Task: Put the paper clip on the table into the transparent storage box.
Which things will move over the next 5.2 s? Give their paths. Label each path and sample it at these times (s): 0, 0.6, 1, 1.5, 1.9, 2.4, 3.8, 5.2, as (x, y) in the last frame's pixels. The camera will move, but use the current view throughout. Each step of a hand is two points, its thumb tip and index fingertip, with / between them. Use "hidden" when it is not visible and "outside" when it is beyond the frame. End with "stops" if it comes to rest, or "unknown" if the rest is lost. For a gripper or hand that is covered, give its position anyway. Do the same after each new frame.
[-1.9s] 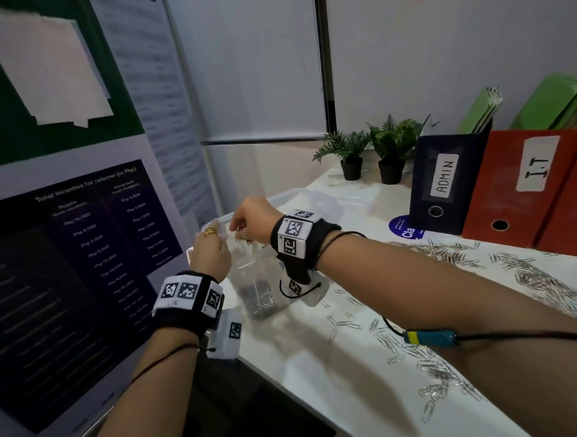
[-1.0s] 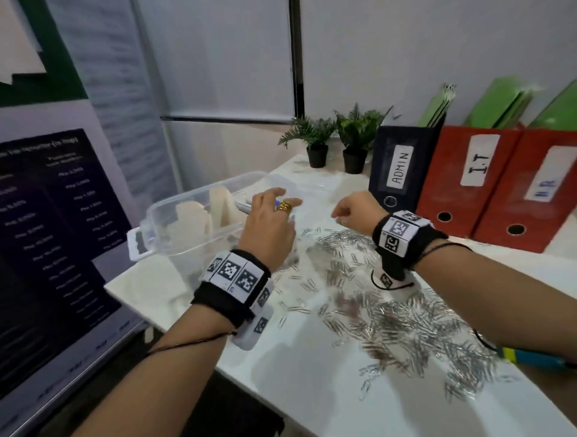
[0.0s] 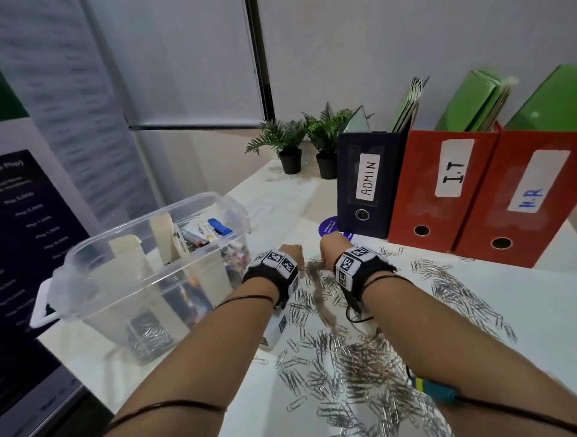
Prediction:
bunch of silver paper clips: hidden (283, 242) (206, 213) (76, 274) hidden hidden hidden hidden
bunch of silver paper clips: hidden (314, 247) (252, 212) (97, 267) hidden hidden hidden hidden
left hand: (297, 273)/(296, 262) (286, 239)/(283, 234) (207, 214)/(205, 208) (85, 278)/(79, 275) (82, 266)/(94, 251) (67, 265)/(85, 251) (344, 414)/(336, 361) (89, 258)/(92, 249)
right hand: (329, 257)/(328, 254) (324, 245)/(323, 247) (252, 210)/(251, 209) (89, 266)/(95, 257) (105, 276)/(112, 255) (115, 286)/(116, 267) (369, 369)/(358, 348) (324, 328)/(318, 326)

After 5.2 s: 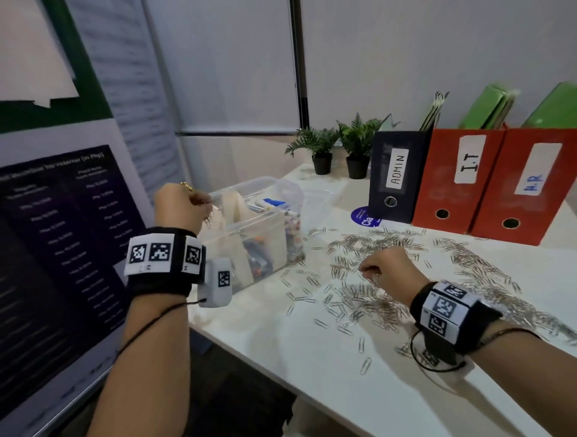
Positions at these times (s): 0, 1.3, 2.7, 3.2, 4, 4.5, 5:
bunch of silver paper clips: hidden hidden hidden (436, 302) (245, 214) (199, 212) hidden
left hand: (206, 203)/(206, 198) (182, 197)/(190, 206) (409, 328)/(404, 307) (400, 300)/(398, 299) (199, 204)/(197, 202) (188, 200)/(179, 187) (176, 197)/(167, 182)
right hand: (366, 270)/(360, 271) (212, 228)/(201, 223) (461, 313)/(448, 311) (447, 294)/(438, 297) (252, 210)/(247, 208) (204, 211)/(202, 209) (205, 227)/(192, 219)

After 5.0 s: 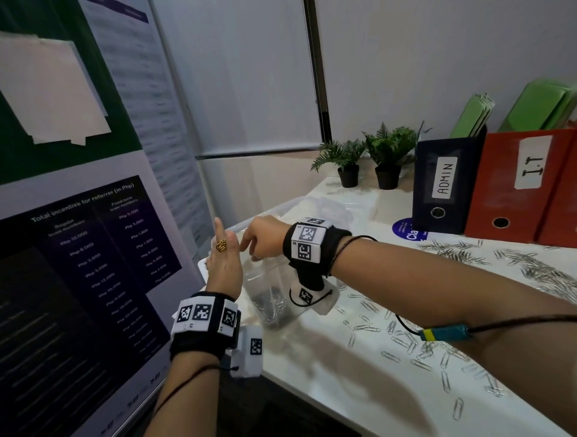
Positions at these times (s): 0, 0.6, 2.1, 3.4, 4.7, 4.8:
left hand: (229, 229)/(215, 213) (321, 249)/(306, 213) (410, 316)/(403, 321) (236, 250)/(242, 237) (385, 315)/(378, 284) (404, 351)/(389, 312)
right hand: (255, 256)/(240, 249) (334, 222)/(328, 216) (444, 307)/(442, 309) (289, 221)/(285, 217) (392, 285)/(383, 276) (414, 301)/(392, 285)

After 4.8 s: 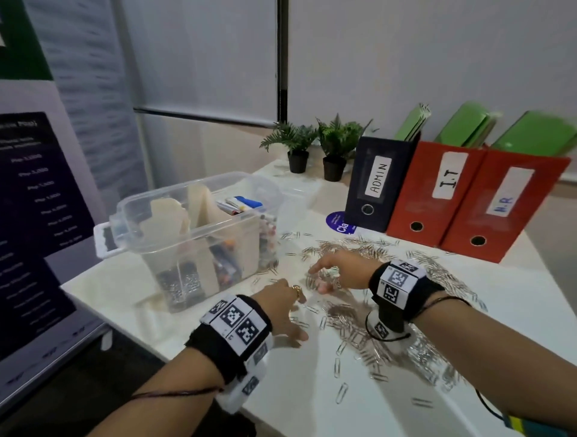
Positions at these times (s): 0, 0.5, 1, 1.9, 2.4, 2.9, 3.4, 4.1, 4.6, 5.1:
bunch of silver paper clips: hidden hidden (325, 304) (332, 288) (272, 220) hidden hidden hidden hidden hidden
left hand: (306, 337)/(302, 299) (302, 329)/(307, 308) (291, 321)/(278, 285) (298, 270)/(301, 273) (184, 199)/(184, 203) (122, 215)/(133, 211) (226, 214)/(235, 197) (346, 265)/(341, 246) (334, 271)/(331, 256) (338, 243)/(337, 247)
right hand: (327, 290)/(310, 273) (333, 298)/(320, 295) (336, 297)/(327, 298) (342, 279)/(329, 283) (276, 220)/(272, 218) (150, 226)/(153, 209) (267, 203)/(263, 193) (373, 251)/(381, 254) (371, 260)/(366, 258) (370, 245)/(362, 247)

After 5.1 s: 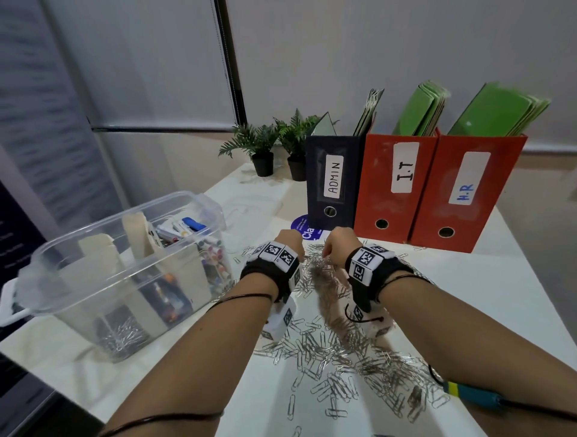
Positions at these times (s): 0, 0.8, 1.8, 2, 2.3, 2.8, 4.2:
bunch of silver paper clips: (325, 259) (201, 227) hidden hidden hidden hidden hidden
left hand: (299, 254)/(299, 258) (152, 215)/(151, 214) (77, 271)/(81, 257) (79, 263)/(82, 246) (77, 259)/(85, 249) (77, 246)/(103, 229) (315, 356)/(313, 367)
right hand: (332, 252)/(324, 255) (202, 231)/(206, 228) (104, 265)/(93, 263) (101, 267)/(91, 262) (92, 266)/(93, 258) (208, 265)/(201, 261) (381, 350)/(365, 338)

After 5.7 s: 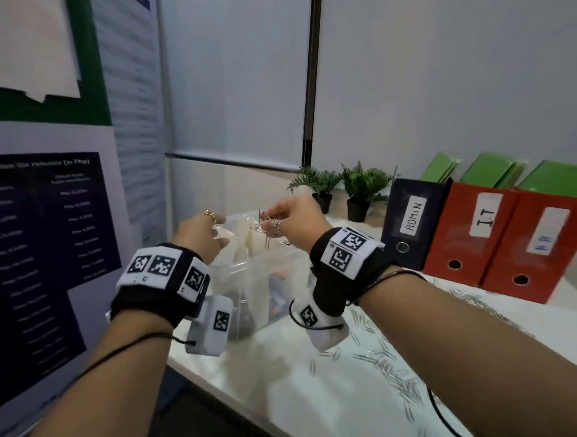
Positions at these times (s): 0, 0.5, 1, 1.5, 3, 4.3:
left hand: (225, 238)/(221, 222) (209, 234)/(219, 226) (246, 230)/(257, 220) (377, 313)/(374, 297) (381, 305)/(379, 300) (252, 217)/(254, 219)
right hand: (262, 227)/(264, 218) (224, 256)/(229, 245) (276, 237)/(274, 231) (444, 293)/(443, 293) (415, 293)/(420, 290) (299, 221)/(294, 220)

